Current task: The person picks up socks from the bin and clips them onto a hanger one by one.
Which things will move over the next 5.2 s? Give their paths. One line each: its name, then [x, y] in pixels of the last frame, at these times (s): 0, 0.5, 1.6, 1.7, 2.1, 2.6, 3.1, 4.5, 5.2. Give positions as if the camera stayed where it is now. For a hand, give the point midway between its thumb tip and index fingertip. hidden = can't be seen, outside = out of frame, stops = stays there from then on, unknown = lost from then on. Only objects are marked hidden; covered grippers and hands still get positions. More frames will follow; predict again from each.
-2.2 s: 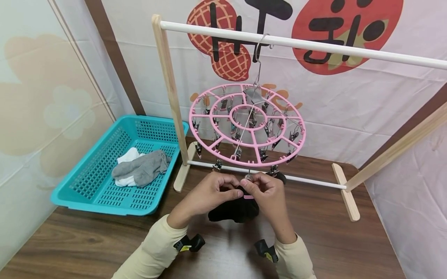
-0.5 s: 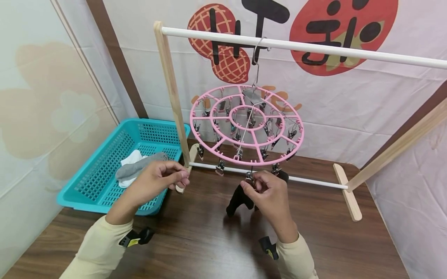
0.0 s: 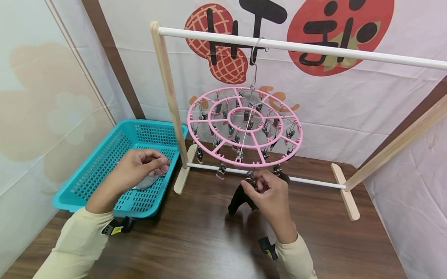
black sock: [240, 199] [236, 197] [247, 182] [247, 176] [278, 174] stops
gray sock: [148, 181] [148, 181] [148, 181] [148, 181] [148, 181] [148, 181] [148, 181] [160, 169] [160, 168]
left hand: [159, 163] [155, 156] [151, 151] [150, 152] [151, 152] [155, 152] [158, 151] [155, 156] [153, 156]
right hand: [240, 184] [240, 182] [250, 181] [248, 179] [238, 176] [235, 176] [244, 169] [249, 174] [249, 174]

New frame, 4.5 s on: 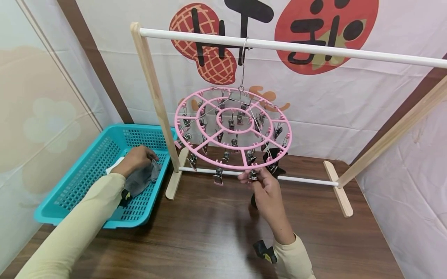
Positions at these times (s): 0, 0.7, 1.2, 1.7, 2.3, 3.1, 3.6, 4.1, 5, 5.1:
gray sock: [142, 178] [141, 178] [140, 177] [143, 168] [143, 160] [147, 163] [151, 173] [164, 185] [191, 192] [193, 193]
left hand: [145, 161] [142, 161] [142, 156] [137, 148] [130, 139] [136, 146] [137, 155] [155, 169] [186, 179] [189, 180]
right hand: [240, 177] [240, 177] [240, 176] [237, 170] [234, 173] [235, 180] [230, 185] stops

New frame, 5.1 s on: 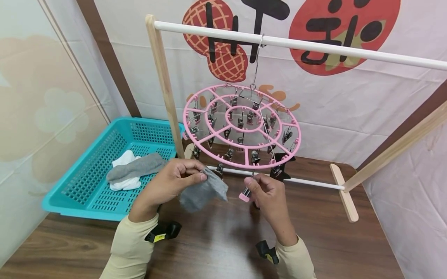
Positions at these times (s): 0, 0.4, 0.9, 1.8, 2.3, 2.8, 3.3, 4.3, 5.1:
gray sock: [203, 191] [210, 195] [219, 204] [233, 213] [233, 212] [233, 210] [233, 209] [245, 197] [246, 196]
left hand: [198, 177] [206, 183] [218, 189] [233, 199] [233, 193] [233, 194] [232, 194] [226, 199] [203, 194]
right hand: [239, 184] [240, 183] [242, 185] [249, 184] [244, 185] [242, 187] [240, 188] [247, 179] [254, 178]

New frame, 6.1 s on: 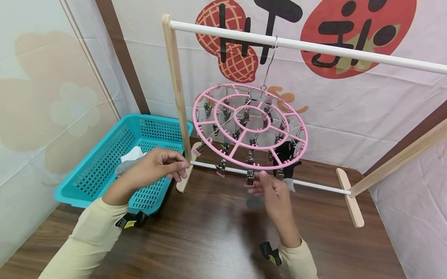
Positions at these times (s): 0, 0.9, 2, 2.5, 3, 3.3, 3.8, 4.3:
gray sock: [126, 166] [126, 166] [126, 166] [157, 159] [160, 161] [161, 162] [159, 161] [156, 159]
left hand: [179, 167] [162, 147] [160, 144] [157, 145] [154, 154] [151, 154] [155, 155] [155, 149]
right hand: [247, 174] [242, 177] [244, 182] [249, 184] [249, 185] [249, 183] stops

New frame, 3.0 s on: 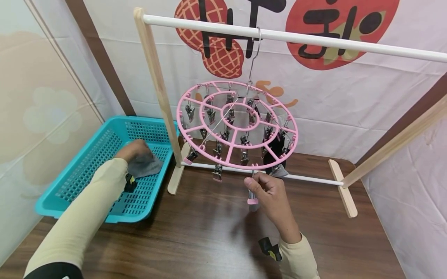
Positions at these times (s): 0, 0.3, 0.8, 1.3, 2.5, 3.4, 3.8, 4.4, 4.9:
gray sock: [145, 166] [147, 167] [146, 167] [139, 166] [142, 172] [148, 175] [154, 183] [170, 188] [184, 195]
left hand: [141, 157] [138, 157] [142, 158] [141, 152] [134, 146] [140, 150] [145, 156] [160, 171] [176, 183]

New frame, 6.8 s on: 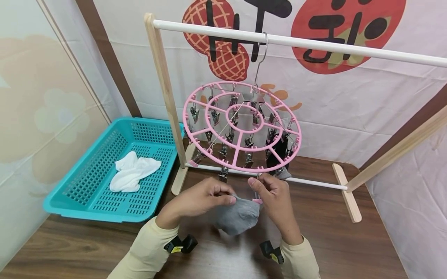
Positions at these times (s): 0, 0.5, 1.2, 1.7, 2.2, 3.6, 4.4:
gray sock: [238, 215] [241, 217] [243, 216] [242, 212] [240, 209] [239, 210] [243, 198]
left hand: [227, 202] [232, 203] [238, 202] [239, 196] [239, 192] [228, 208] [223, 205]

